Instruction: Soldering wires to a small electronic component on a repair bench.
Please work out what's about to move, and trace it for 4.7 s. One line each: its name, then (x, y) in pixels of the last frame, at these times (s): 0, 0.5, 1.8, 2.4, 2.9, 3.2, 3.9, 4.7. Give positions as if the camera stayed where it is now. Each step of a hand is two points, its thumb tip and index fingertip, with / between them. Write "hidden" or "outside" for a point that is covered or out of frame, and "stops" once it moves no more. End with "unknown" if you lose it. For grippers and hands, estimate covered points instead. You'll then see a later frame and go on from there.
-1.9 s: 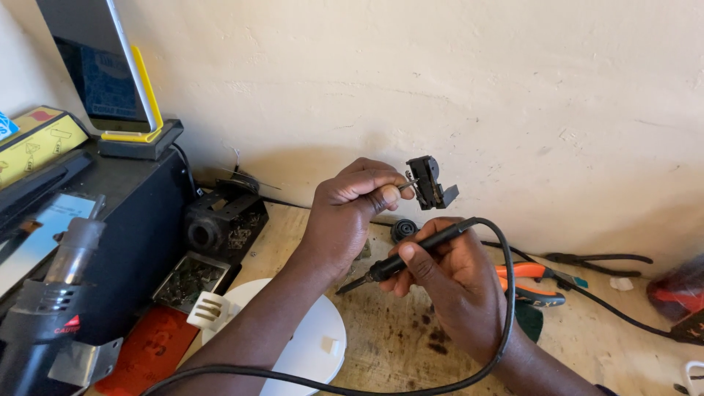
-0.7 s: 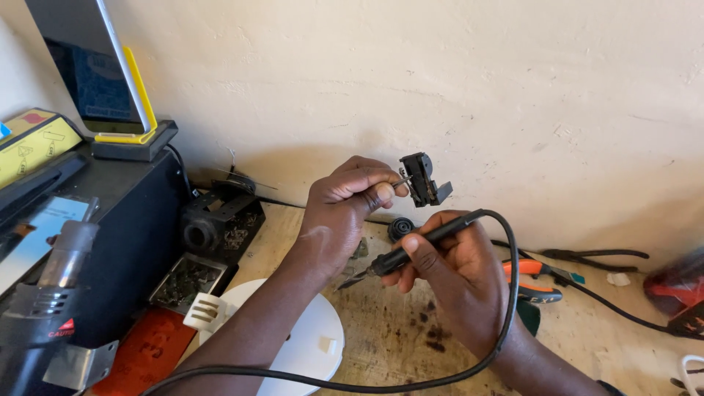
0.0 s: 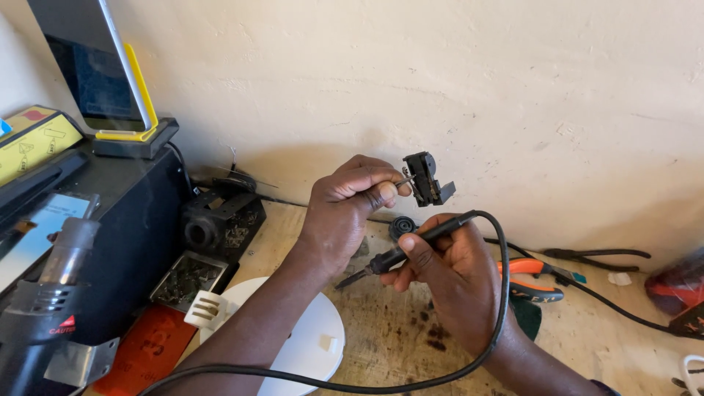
black soldering iron: (401, 253) (403, 253) (595, 175) (587, 178) (581, 180) (581, 181) (575, 182) (573, 190)
small black switch component: (426, 180) (426, 180) (433, 188) (439, 198) stops
thin precision screwdriver: (400, 184) (402, 184) (407, 191) (415, 197) stops
left hand: (393, 194)/(405, 185) (393, 192)/(406, 184) (396, 195)/(412, 193) (405, 200)/(418, 197) stops
right hand: (409, 241)/(417, 238) (409, 239)/(418, 239) (656, 145)/(673, 147) (629, 155)/(649, 153) (620, 153)/(642, 153) (622, 155)/(643, 156) (615, 158)/(638, 153) (612, 175)/(639, 162)

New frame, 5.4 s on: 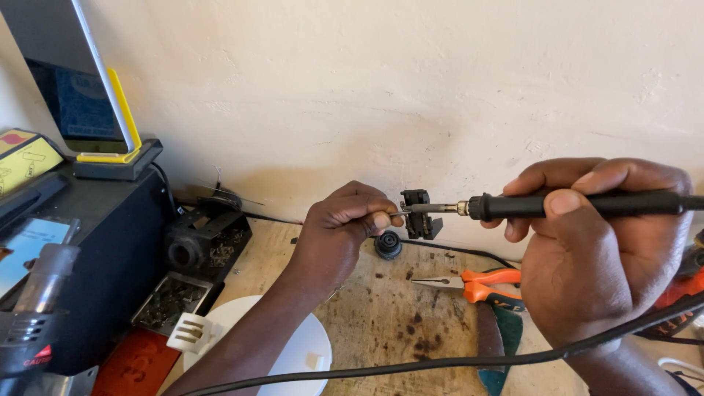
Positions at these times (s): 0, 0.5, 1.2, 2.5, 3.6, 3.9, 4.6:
black soldering iron: (536, 206) (537, 205) (534, 207) (533, 202) (530, 199) (556, 184) (535, 220)
small black switch component: (419, 216) (419, 216) (420, 216) (419, 219) (420, 221) (431, 238) (429, 277)
thin precision screwdriver: (396, 213) (396, 215) (396, 215) (396, 217) (398, 219) (409, 234) (420, 267)
left hand: (388, 217)/(396, 214) (388, 220)/(396, 214) (389, 218)/(397, 215) (388, 224)/(396, 216) (391, 221)/(400, 223) (396, 230)/(411, 233) (401, 265)/(409, 283)
right hand: (561, 199)/(592, 181) (560, 194)/(592, 178) (556, 198)/(592, 178) (560, 197)/(589, 177) (554, 194)/(581, 173) (582, 179)/(613, 162) (558, 210)/(575, 197)

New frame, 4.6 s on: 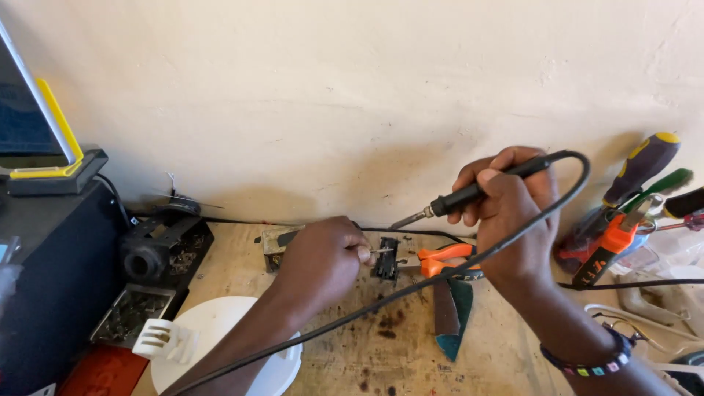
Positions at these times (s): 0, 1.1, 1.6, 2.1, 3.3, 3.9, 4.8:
black soldering iron: (468, 195) (461, 210) (464, 217) (461, 218) (459, 216) (457, 217) (454, 219)
left hand: (360, 250)/(369, 267) (366, 249)/(373, 256) stops
right hand: (486, 184)/(497, 171) (483, 183)/(484, 185) (475, 197)/(490, 187) (474, 202)/(489, 189) (474, 195)/(483, 187) (471, 197)/(478, 188) (468, 199)/(477, 192)

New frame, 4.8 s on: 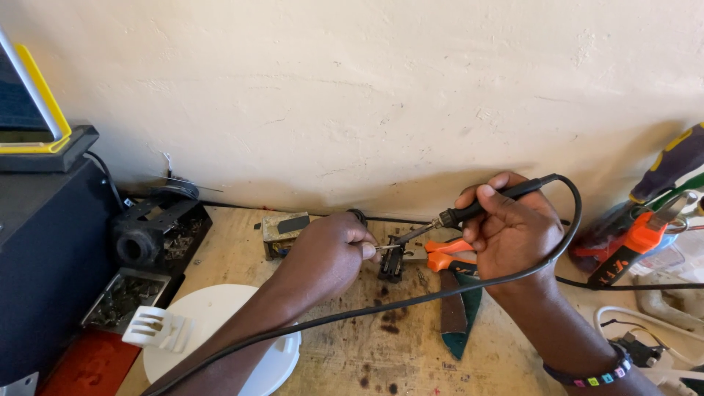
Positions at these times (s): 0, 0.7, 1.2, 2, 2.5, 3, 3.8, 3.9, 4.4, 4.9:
black soldering iron: (468, 211) (467, 212) (467, 212) (480, 206) (469, 202) (459, 211) (458, 216) (458, 215) (485, 200) (486, 201)
right hand: (484, 191)/(494, 183) (485, 192)/(496, 186) (487, 192)/(498, 185) (498, 186)/(508, 181) (483, 178)/(494, 180) (468, 189)/(483, 194) (467, 195)/(484, 196) (465, 195)/(482, 196) (477, 188)/(496, 191) (476, 188)/(493, 191)

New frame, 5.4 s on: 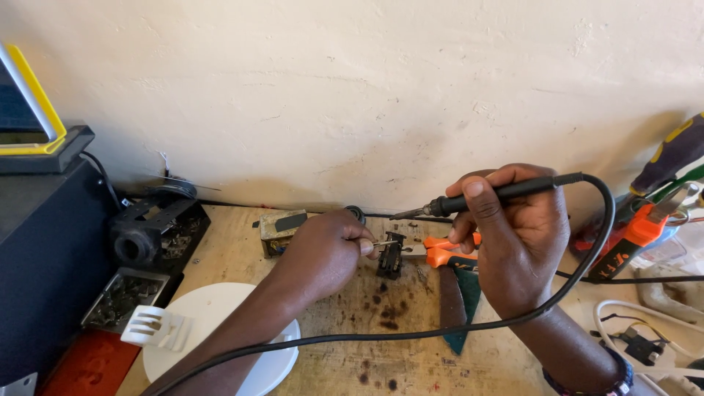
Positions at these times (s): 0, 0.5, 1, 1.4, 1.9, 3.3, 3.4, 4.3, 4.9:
black soldering iron: (484, 196) (486, 195) (487, 194) (486, 194) (474, 171) outside outside (91, 286) (91, 286)
small black switch component: (391, 255) (391, 255) (391, 255) (391, 255) (391, 255) (391, 255) (391, 255) (391, 255) (372, 229)
thin precision screwdriver: (381, 243) (379, 245) (376, 243) (352, 263) (376, 302) hidden hidden (362, 303) (349, 301)
left hand: (363, 246)/(376, 254) (363, 245)/(367, 265) (363, 236)/(363, 266) (350, 256)/(332, 281) (372, 294)/(356, 300) (380, 278)/(360, 279) (375, 275)/(358, 277) (358, 287)/(348, 299) (347, 214)/(359, 214)
right hand: (477, 182)/(492, 186) (476, 183)/(492, 184) (477, 179)/(493, 184) (480, 179)/(495, 183) (466, 151)/(489, 156) outside outside (377, 197)/(380, 190) (367, 244)/(378, 219)

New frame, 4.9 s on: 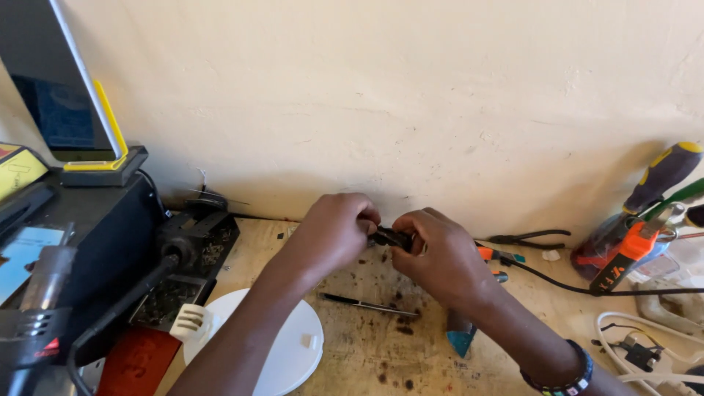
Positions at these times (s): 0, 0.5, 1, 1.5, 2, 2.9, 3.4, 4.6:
small black switch component: (393, 238) (408, 224) (398, 226) (397, 226) (398, 227) (407, 220) stops
left hand: (369, 225)/(379, 226) (388, 221)/(392, 216) (383, 218)/(387, 218) (382, 217)/(384, 220) (381, 215)/(385, 221) (392, 217)/(393, 202) (395, 220)/(396, 186) (389, 201)/(396, 202)
right hand: (386, 253)/(395, 230) (408, 241)/(407, 216) (409, 236)/(408, 216) (411, 236)/(407, 217) (408, 239)/(408, 218) (406, 233)/(411, 214) (403, 236)/(409, 212) (428, 221)/(414, 210)

